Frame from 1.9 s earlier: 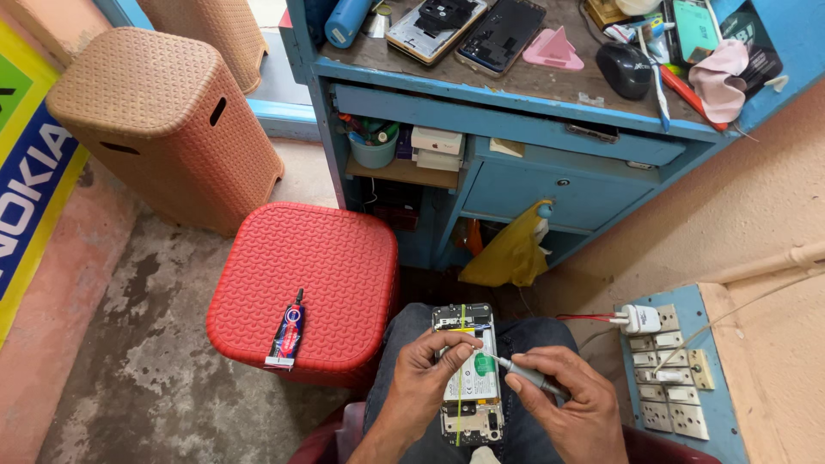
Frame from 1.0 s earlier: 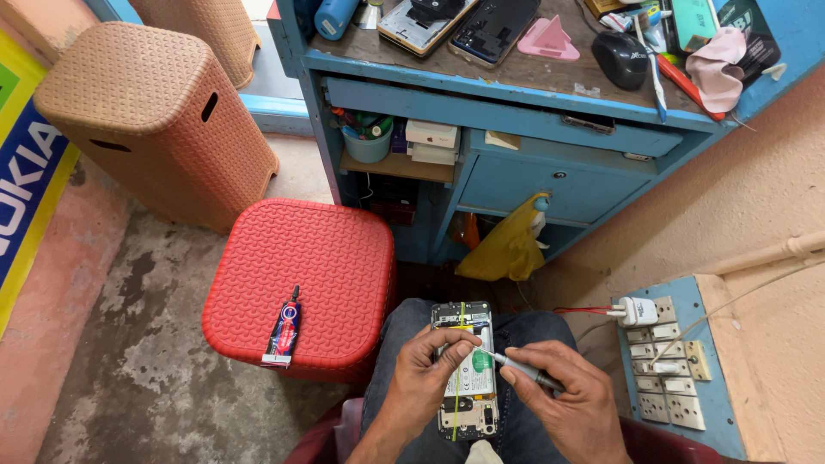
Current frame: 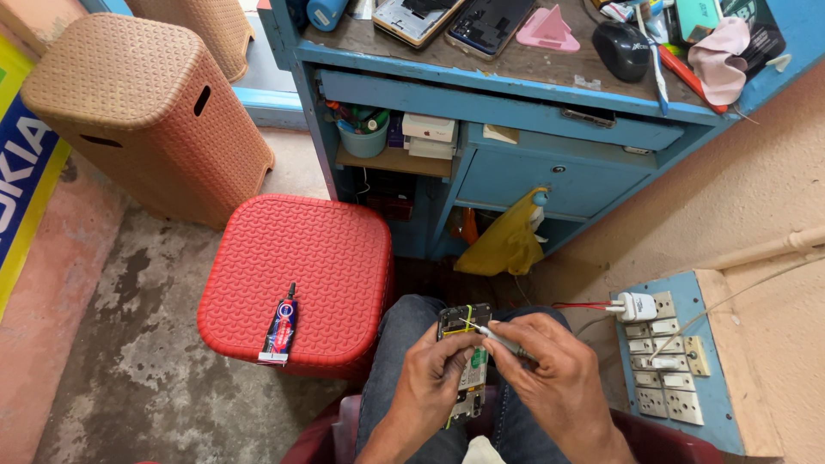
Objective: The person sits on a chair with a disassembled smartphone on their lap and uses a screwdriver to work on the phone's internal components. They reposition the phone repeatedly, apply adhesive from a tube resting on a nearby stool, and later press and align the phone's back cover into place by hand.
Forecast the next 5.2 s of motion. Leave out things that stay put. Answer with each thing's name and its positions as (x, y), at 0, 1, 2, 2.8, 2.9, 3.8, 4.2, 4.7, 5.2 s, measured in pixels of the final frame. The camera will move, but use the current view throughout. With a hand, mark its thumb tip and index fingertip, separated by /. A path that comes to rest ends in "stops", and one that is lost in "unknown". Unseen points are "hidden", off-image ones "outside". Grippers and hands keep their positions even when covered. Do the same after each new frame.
disassembled smartphone with yellow rubber band: (464, 362) (458, 341) (460, 336) (459, 332) (459, 332) (458, 322) (484, 373) (438, 337) (435, 343)
grey precision screwdriver: (503, 342) (485, 336) (504, 345) (504, 349) (488, 342) (525, 342) (510, 303) (525, 40) (509, 37)
left hand: (469, 351)/(482, 340) (455, 360)/(477, 335) (457, 356)/(478, 331) (453, 356)/(474, 333) (453, 358)/(476, 334) (400, 308)/(388, 273) (483, 371)/(492, 351) (437, 338)/(441, 310) (436, 339)/(417, 307)
right hand: (492, 345)/(496, 322) (489, 333)/(494, 324) (489, 338)/(496, 304) (486, 342)/(492, 312) (490, 336)/(490, 311) (502, 336)/(501, 325) (495, 325)/(482, 316) (509, 45)/(517, 28) (494, 43)/(502, 32)

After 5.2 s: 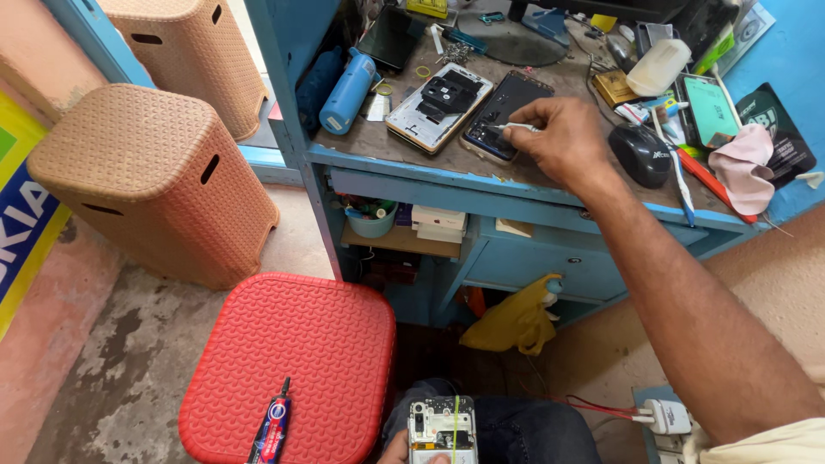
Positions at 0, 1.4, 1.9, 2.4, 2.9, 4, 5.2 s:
disassembled smartphone with yellow rubber band: (442, 446) outside outside outside outside (471, 452) (470, 448)
grey precision screwdriver: (523, 128) outside outside outside outside (519, 461) outside
left hand: (443, 443)/(421, 399) outside/(489, 462) outside/(495, 462) outside/(493, 462) outside outside/(489, 461) outside/(490, 458)
right hand: (508, 134)/(515, 122) outside outside outside outside/(543, 457) outside/(522, 451) (512, 459)/(517, 449)

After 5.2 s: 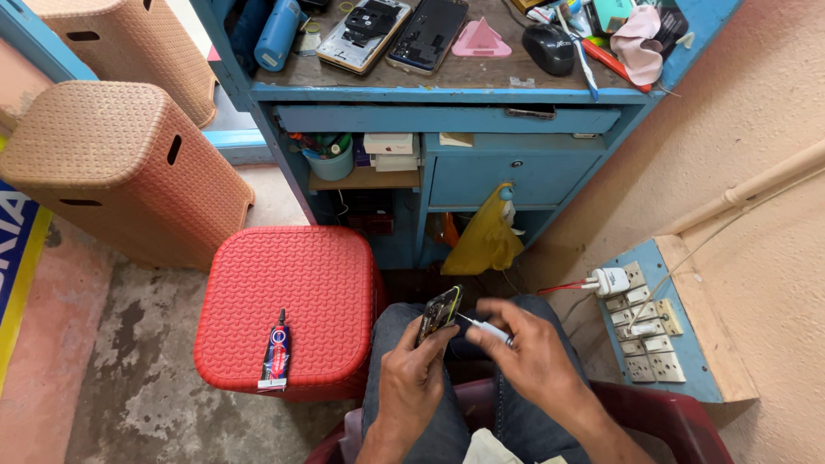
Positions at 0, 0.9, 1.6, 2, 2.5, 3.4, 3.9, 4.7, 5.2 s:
disassembled smartphone with yellow rubber band: (438, 322) (427, 342) (415, 341) (425, 333) (440, 341) (445, 347) (446, 348) (447, 346) (450, 335)
grey precision screwdriver: (491, 331) (504, 164) (455, 60) (481, 304) (491, 344) (495, 346) (493, 346) (501, 338) (475, 343)
left hand: (439, 347)/(454, 325) (434, 344)/(434, 331) (426, 344)/(425, 330) (438, 332)/(434, 315) (446, 335)/(450, 327) (439, 334)/(453, 332) (438, 333)/(453, 330) (452, 341)/(456, 326) (453, 351)/(467, 335)
right hand: (474, 326)/(480, 321) (504, 175)/(507, 157) (443, 66)/(448, 51) (475, 312)/(469, 297) (483, 350)/(476, 336) (481, 356)/(480, 332) (481, 356)/(480, 332) (489, 345)/(489, 321) (471, 353)/(473, 329)

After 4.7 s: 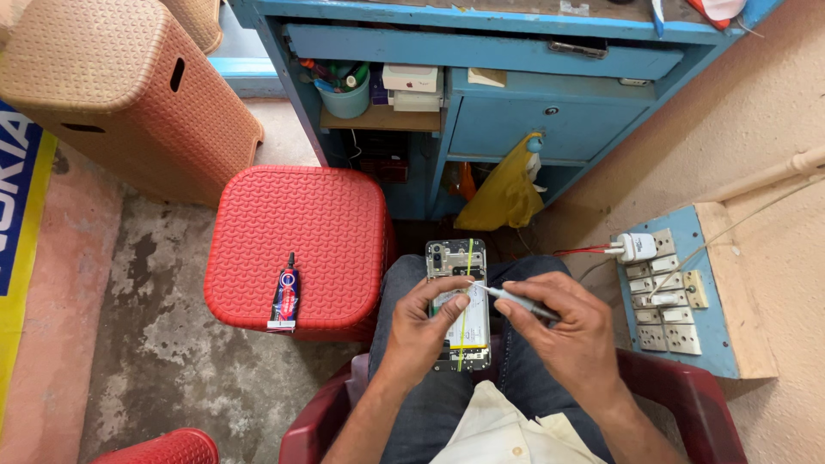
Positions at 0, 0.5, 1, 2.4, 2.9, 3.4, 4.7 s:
disassembled smartphone with yellow rubber band: (459, 304) (463, 294) (462, 292) (456, 280) (458, 279) (457, 278) (437, 284)
grey precision screwdriver: (518, 302) (490, 305) (479, 299) (485, 311) (477, 310) (482, 309) (474, 348)
left hand: (465, 300)/(471, 285) (465, 310)/(481, 295) (463, 310)/(477, 296) (449, 314)/(466, 287) (449, 312)/(466, 285) (450, 313)/(465, 285) (441, 296)/(451, 273)
right hand: (504, 308)/(507, 283) (486, 314)/(489, 291) (478, 315)/(482, 291) (472, 309)/(476, 296) (475, 302)/(470, 299) (473, 314)/(474, 289) (477, 371)/(453, 358)

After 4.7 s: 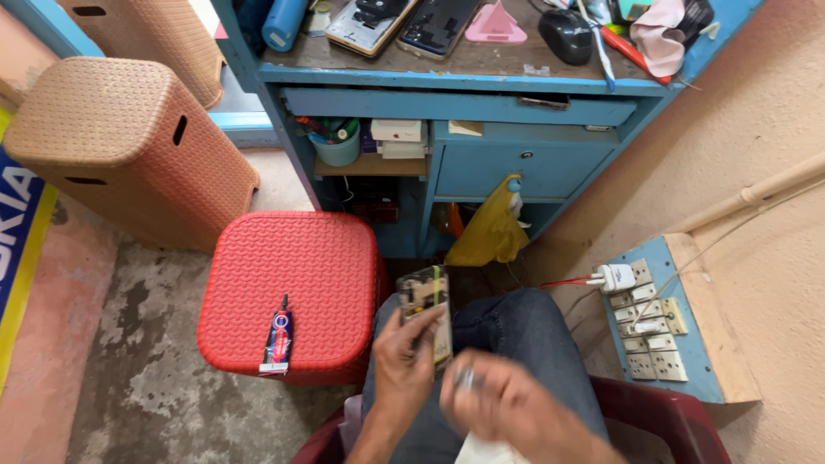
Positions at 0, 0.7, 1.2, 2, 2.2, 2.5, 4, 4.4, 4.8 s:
disassembled smartphone with yellow rubber band: (427, 317) (415, 318) (415, 317) (429, 332) (430, 334) (428, 334) (440, 337) stops
grey precision screwdriver: (464, 379) hidden hidden (467, 25) (464, 26) (468, 43) (506, 334) stops
left hand: (431, 329)/(440, 306) (420, 321)/(428, 303) (420, 324)/(428, 305) (442, 326)/(452, 316) (442, 328)/(453, 317) (436, 335)/(442, 323) (449, 330)/(456, 324) stops
right hand: (468, 402)/(444, 391) (503, 322)/(468, 306) (484, 322)/(451, 305) (453, 27)/(459, 12) (450, 29)/(457, 13) (466, 51)/(472, 37) (498, 338)/(493, 320) stops

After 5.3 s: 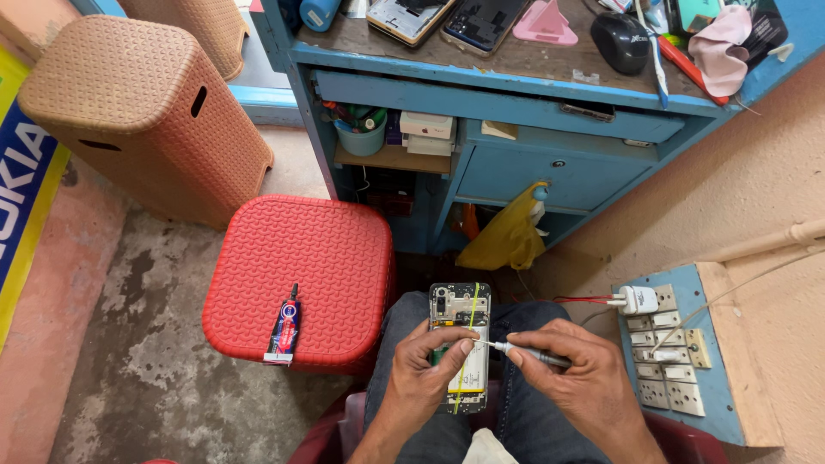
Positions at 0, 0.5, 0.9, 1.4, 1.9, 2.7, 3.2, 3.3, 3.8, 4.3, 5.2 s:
disassembled smartphone with yellow rubber band: (459, 348) (459, 346) (458, 344) (457, 326) (457, 322) (458, 321) (460, 321) (459, 321) (458, 322) (455, 324) (437, 347)
grey precision screwdriver: (527, 353) (528, 317) (525, 315) (505, 307) (514, 315) (509, 308) (517, 313) (516, 312) (507, 310) (506, 310) (489, 31)
left hand: (470, 344)/(476, 338) (468, 346)/(476, 331) (467, 346)/(476, 331) (449, 354)/(474, 326) (446, 355)/(473, 326) (448, 352)/(472, 326) (450, 352)/(475, 326) (449, 353)/(474, 327) (449, 353)/(474, 326) (449, 352)/(472, 328) (440, 360)/(450, 346)
right hand: (516, 356)/(511, 338) (523, 323)/(527, 302) (517, 322)/(524, 300) (506, 312)/(516, 303) (501, 318)/(514, 296) (508, 307)/(511, 300) (502, 312)/(513, 293) (503, 308)/(512, 300) (506, 304)/(511, 303) (504, 309)/(508, 310) (478, 36)/(485, 18)

